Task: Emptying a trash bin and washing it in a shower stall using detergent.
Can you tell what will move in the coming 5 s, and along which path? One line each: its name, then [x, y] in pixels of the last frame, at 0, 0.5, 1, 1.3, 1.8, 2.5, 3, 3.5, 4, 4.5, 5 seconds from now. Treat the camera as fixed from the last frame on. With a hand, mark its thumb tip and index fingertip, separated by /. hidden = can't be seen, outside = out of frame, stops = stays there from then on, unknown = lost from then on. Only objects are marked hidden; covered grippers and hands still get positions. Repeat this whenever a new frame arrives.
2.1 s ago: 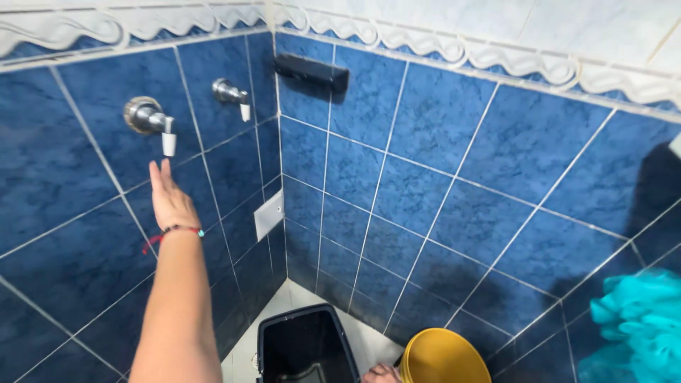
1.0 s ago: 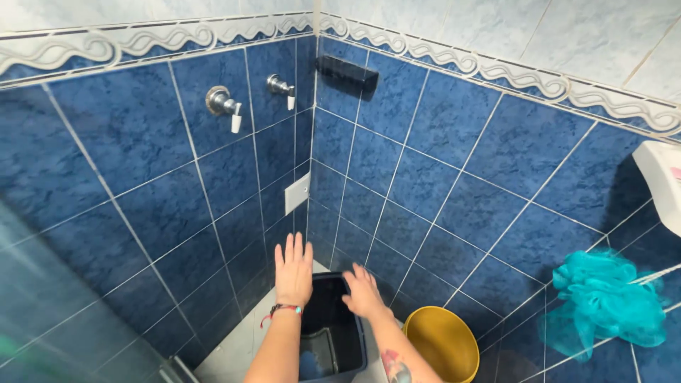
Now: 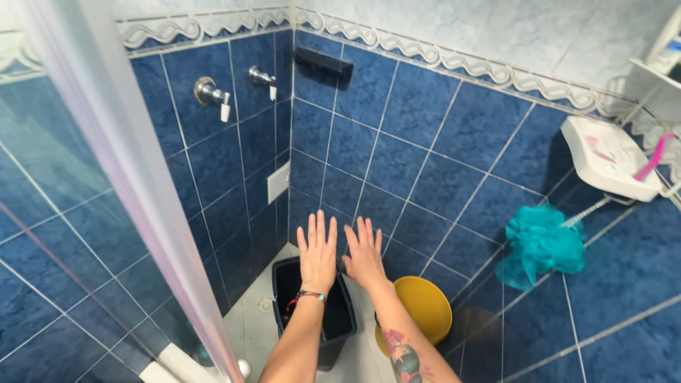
left hand: [329, 249]/[332, 218] [336, 252]/[342, 218] [321, 262]/[329, 227] [323, 263]/[331, 226] [310, 268]/[319, 232] [314, 315]/[319, 290] [311, 375]/[311, 358] [303, 348]/[303, 324] [327, 337]/[317, 310] [341, 250]/[333, 226] [328, 227]/[324, 197]
right hand: [345, 261]/[347, 228] [351, 278]/[356, 244] [351, 273]/[356, 243] [342, 283]/[346, 245] [343, 276]/[348, 236] [340, 334]/[333, 301] [342, 374]/[342, 335] [325, 345]/[327, 309] [338, 341]/[334, 309] [352, 267]/[344, 237] [346, 250]/[341, 217]

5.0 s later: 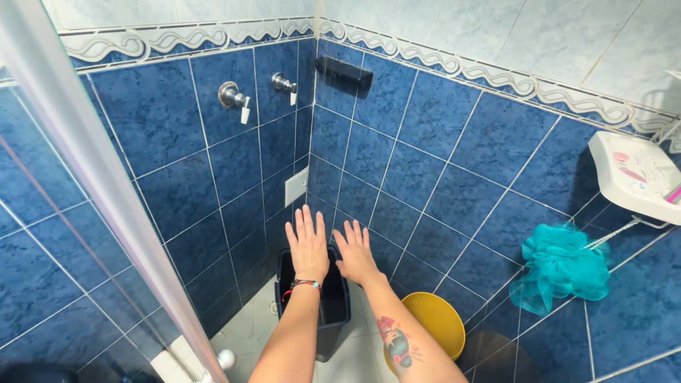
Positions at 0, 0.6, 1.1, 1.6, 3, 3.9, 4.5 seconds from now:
left hand: [320, 240]/[318, 210] [306, 253]/[306, 220] [300, 259]/[304, 225] [300, 263]/[308, 228] [324, 306]/[327, 276] [302, 354]/[300, 334] [296, 359]/[296, 331]
right hand: [339, 264]/[335, 231] [330, 269]/[328, 235] [338, 275]/[335, 241] [340, 274]/[338, 239] [343, 303]/[342, 273] [325, 351]/[323, 328] [326, 348]/[321, 330]

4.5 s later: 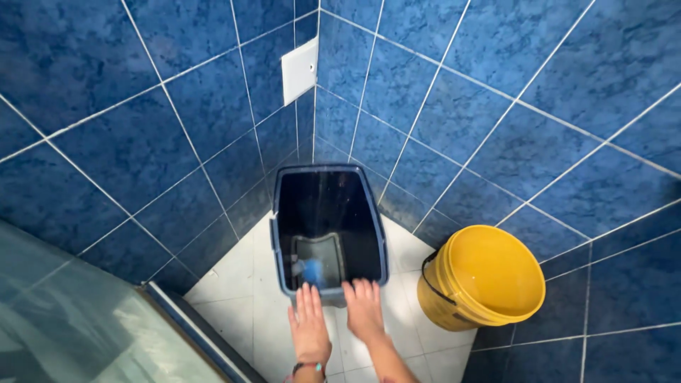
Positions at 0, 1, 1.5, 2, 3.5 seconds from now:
dark blue plastic trash bin: [329, 234] [328, 241] [357, 273] [367, 214] [423, 122]
left hand: [312, 324]/[310, 285] [328, 313]/[328, 305] [333, 265]/[338, 264] [359, 130]/[367, 121] outside
right hand: [354, 307]/[346, 282] [367, 300]/[357, 295] [380, 258]/[382, 232] [427, 311]/[453, 276] outside

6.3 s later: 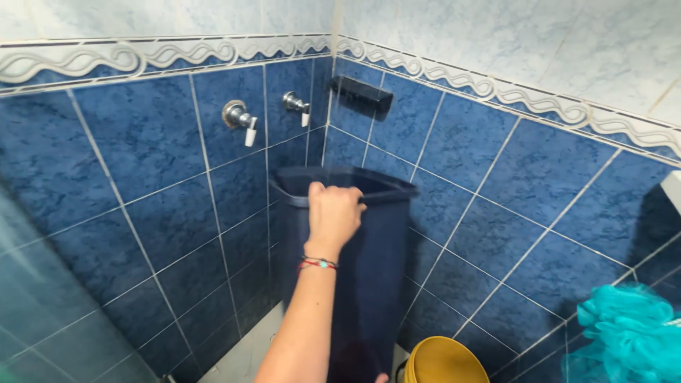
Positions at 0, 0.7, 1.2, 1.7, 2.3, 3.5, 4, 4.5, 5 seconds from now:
dark blue plastic trash bin: [349, 277] [348, 269] [350, 268] [363, 272] [390, 279] [383, 280] [383, 299] [363, 278] [346, 236]
left hand: [365, 204]/[358, 200] [374, 193]/[363, 194] [364, 195]/[356, 195] [365, 192]/[358, 190] [305, 226]/[296, 230] [281, 271]/[275, 282] [327, 229]/[311, 231] [368, 220]/[355, 213] [370, 244]/[364, 241]

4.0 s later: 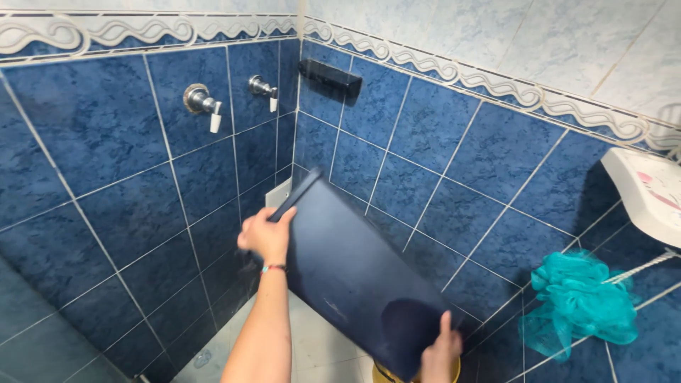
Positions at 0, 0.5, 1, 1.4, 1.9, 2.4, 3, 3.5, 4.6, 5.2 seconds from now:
dark blue plastic trash bin: [351, 277] [331, 255] [313, 217] [300, 234] [296, 239] [309, 214] [309, 237] [313, 269] [312, 302] [311, 311]
left hand: [294, 212]/[278, 215] [331, 199]/[318, 194] [334, 222]/[328, 220] [326, 239]/[323, 240] [324, 275]/[322, 275] [302, 285]/[306, 275] [302, 295]/[309, 287] [309, 301]/[316, 293] [297, 293]/[307, 282] [296, 306]/[307, 296]

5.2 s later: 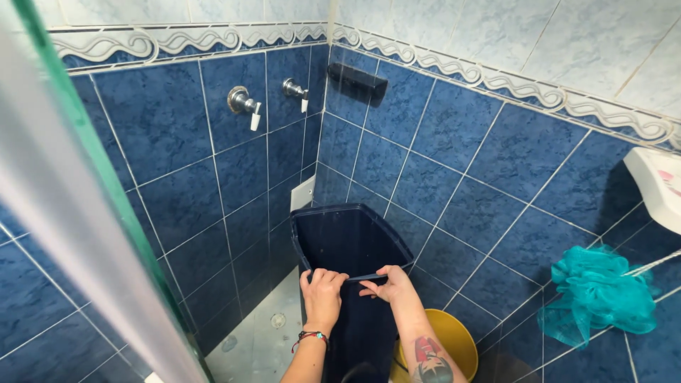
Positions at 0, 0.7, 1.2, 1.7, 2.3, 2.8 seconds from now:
dark blue plastic trash bin: [349, 289] [335, 289] [332, 310] [326, 315] [331, 326] [331, 326]
left hand: [334, 285]/[345, 276] [321, 319]/[310, 308] [318, 350]/[312, 346] [313, 381]/[308, 365] [334, 358]/[340, 335] [333, 317]/[332, 278]
right hand: [378, 271]/[380, 281] [359, 310]/[353, 311] [349, 346]/[348, 344] [340, 359]/[340, 357] [349, 346]/[350, 329] [345, 317]/[358, 283]

